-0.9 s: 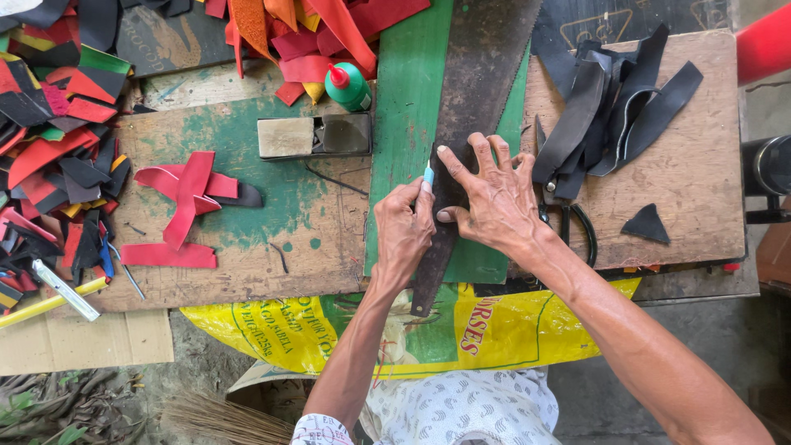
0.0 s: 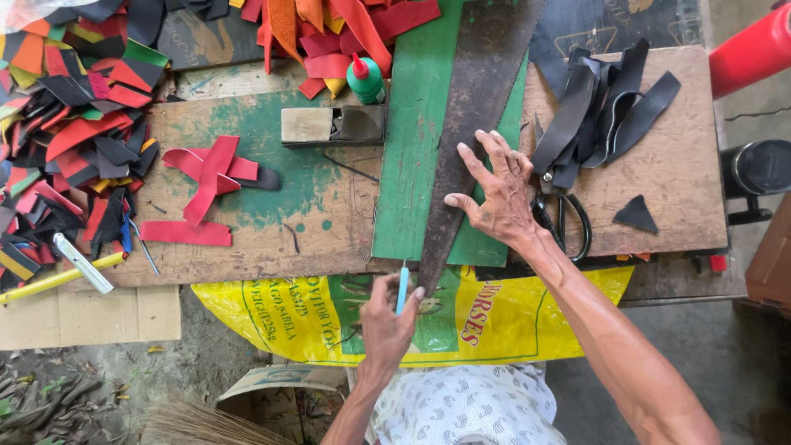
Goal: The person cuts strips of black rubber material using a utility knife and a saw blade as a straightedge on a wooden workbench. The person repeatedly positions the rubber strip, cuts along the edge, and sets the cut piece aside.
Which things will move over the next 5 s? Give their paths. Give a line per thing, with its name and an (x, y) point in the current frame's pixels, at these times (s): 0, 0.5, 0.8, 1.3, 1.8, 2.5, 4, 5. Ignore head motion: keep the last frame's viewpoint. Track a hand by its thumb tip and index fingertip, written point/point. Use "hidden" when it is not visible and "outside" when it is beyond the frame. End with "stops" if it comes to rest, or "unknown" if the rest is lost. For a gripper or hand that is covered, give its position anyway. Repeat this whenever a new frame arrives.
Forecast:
light blue utility knife: (403, 288) (292, 222) (331, 233) (389, 277) (264, 269) (262, 158) (412, 271) (330, 241)
tapered steel saw blade: (476, 111) (437, 104) (452, 107) (480, 111) (480, 111) (480, 111) (489, 115) (436, 113)
black rubber strip: hidden (444, 188) (480, 200) (586, 150) stops
black rubber strip: (261, 178) (261, 178) (261, 178) (261, 178) (261, 178) hidden (504, 208) (442, 199)
left hand: (417, 288)/(405, 278) (321, 223)/(304, 210) (354, 238)/(342, 224) (407, 274)/(402, 273) (285, 260)/(284, 268) (274, 165)/(257, 174) (436, 273)/(421, 273) (354, 251)/(361, 242)
right hand: (447, 201)/(461, 148) (445, 186)/(457, 134) (481, 193)/(498, 154) (516, 169)/(519, 146) (394, 207)/(396, 165) (394, 208)/(397, 169) (510, 212)/(514, 193) (452, 257)/(459, 208)

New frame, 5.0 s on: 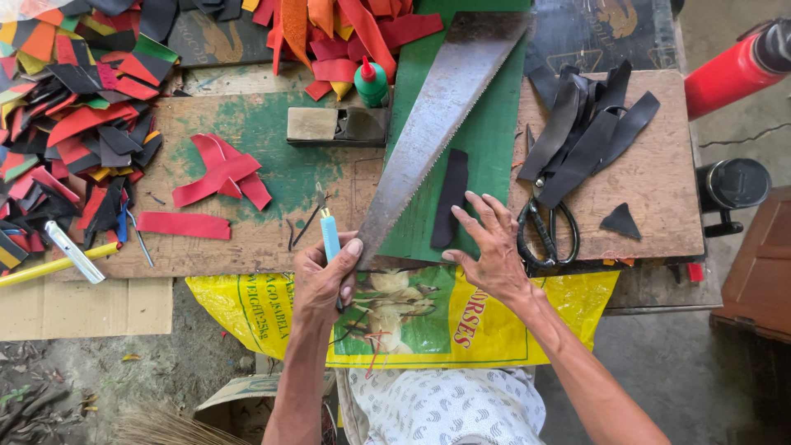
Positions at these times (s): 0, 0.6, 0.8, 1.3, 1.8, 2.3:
light blue utility knife: (330, 236) (363, 250) (401, 295) stops
tapered steel saw blade: (439, 117) (447, 132) (467, 150) stops
left hand: (354, 246)/(360, 239) (388, 265)/(390, 257) (422, 301)/(425, 294) (421, 294)/(420, 285) stops
right hand: (447, 258)/(456, 211) (443, 240)/(458, 194) (475, 203)/(488, 175) (440, 207)/(446, 167) (442, 197)/(446, 159) (443, 195)/(445, 159)

